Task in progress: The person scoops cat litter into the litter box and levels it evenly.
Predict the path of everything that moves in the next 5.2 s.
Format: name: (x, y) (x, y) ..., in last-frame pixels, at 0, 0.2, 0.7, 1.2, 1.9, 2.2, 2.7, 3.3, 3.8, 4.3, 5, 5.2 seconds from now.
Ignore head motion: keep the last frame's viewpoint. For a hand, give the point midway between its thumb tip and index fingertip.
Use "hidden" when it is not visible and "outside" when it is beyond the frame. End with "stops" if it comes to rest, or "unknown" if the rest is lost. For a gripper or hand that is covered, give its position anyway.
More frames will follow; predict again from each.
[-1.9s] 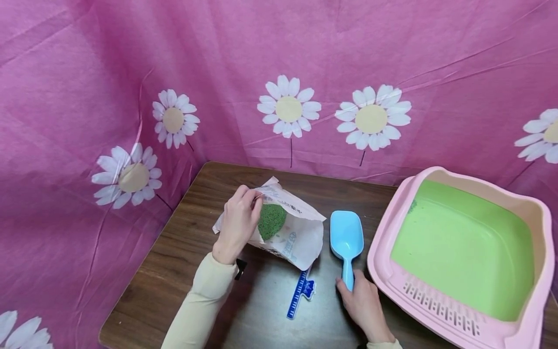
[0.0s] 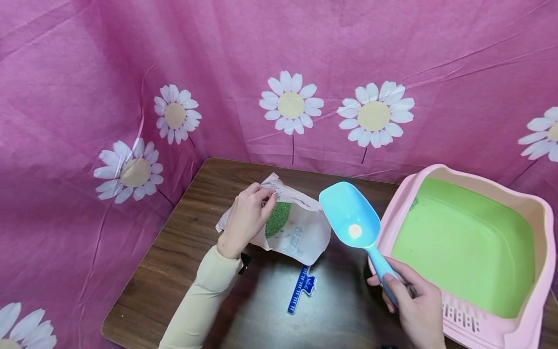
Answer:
light blue plastic scoop: (358, 228) (353, 236) (332, 248) (314, 256) (305, 248) (301, 246) (296, 244) (293, 244) stops
left hand: (280, 195) (279, 195) (279, 196) (279, 196) (278, 204) (277, 208) (276, 209) stops
right hand: (391, 268) (391, 275) (372, 285) (355, 285) (335, 272) (328, 268) (323, 261) (315, 260) (312, 258) (313, 257) (317, 263) (318, 264)

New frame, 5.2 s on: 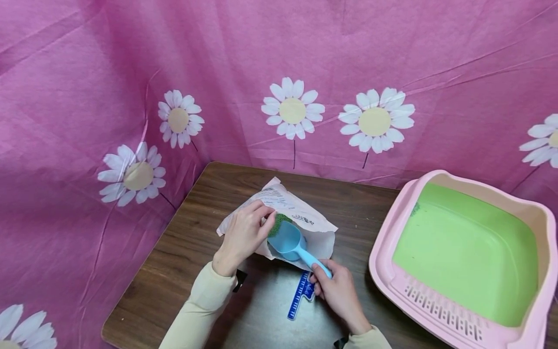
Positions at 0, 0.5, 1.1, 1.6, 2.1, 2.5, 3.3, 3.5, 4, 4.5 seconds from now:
light blue plastic scoop: (293, 243) (290, 241) (287, 238) (284, 235) (283, 233) (285, 234) (289, 236) stops
right hand: (318, 268) (313, 266) (310, 258) (305, 254) (305, 252) (308, 250) (318, 255) (320, 256) (322, 259) (324, 259)

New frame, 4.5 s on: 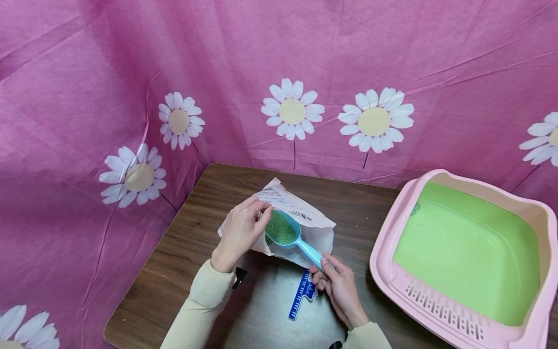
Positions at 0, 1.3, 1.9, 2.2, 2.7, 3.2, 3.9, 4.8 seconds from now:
light blue plastic scoop: (291, 236) (300, 242) (305, 247) (312, 249) (322, 253) (336, 260) (365, 266) (424, 245)
left hand: (276, 210) (281, 215) (286, 215) stops
right hand: (324, 259) (340, 262) (354, 269) (365, 272) (381, 278) (403, 286) (442, 297) (505, 302)

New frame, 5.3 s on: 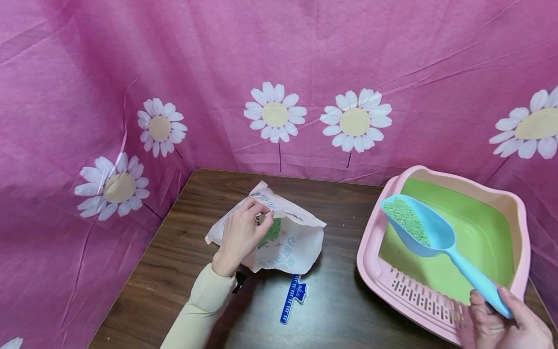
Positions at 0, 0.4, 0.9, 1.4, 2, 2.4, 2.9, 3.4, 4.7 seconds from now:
light blue plastic scoop: (432, 237) (444, 235) (451, 235) (449, 237) (445, 242) (444, 243) (444, 241) (445, 240) (450, 244)
right hand: (506, 293) (517, 294) (519, 291) (514, 281) (501, 277) (496, 275) (492, 270) (488, 268) (489, 267)

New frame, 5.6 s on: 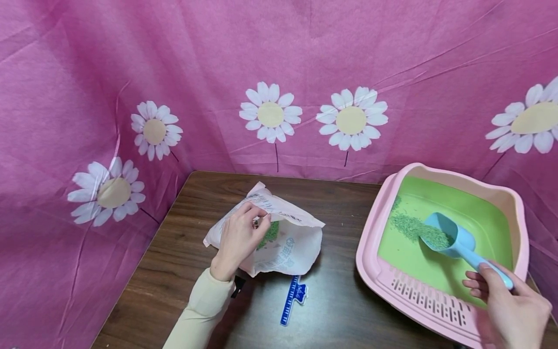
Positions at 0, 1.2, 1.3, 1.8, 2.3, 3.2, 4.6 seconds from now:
light blue plastic scoop: (456, 244) (474, 248) (474, 248) (481, 245) (472, 235) (405, 239) (317, 259)
right hand: (493, 264) (501, 266) (501, 265) (510, 265) (534, 271) (494, 276) (372, 275)

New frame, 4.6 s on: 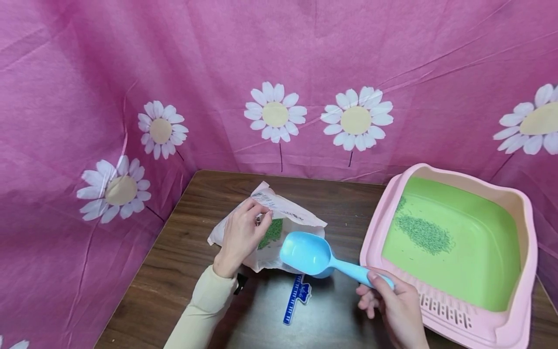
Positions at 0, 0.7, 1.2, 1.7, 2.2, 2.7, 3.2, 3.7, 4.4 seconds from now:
light blue plastic scoop: (320, 259) (302, 251) (298, 246) (292, 243) (286, 240) (283, 239) (280, 237) stops
right hand: (375, 276) (332, 266) (314, 263) (309, 256) (307, 253) (300, 253) (296, 250) (295, 248) (302, 249)

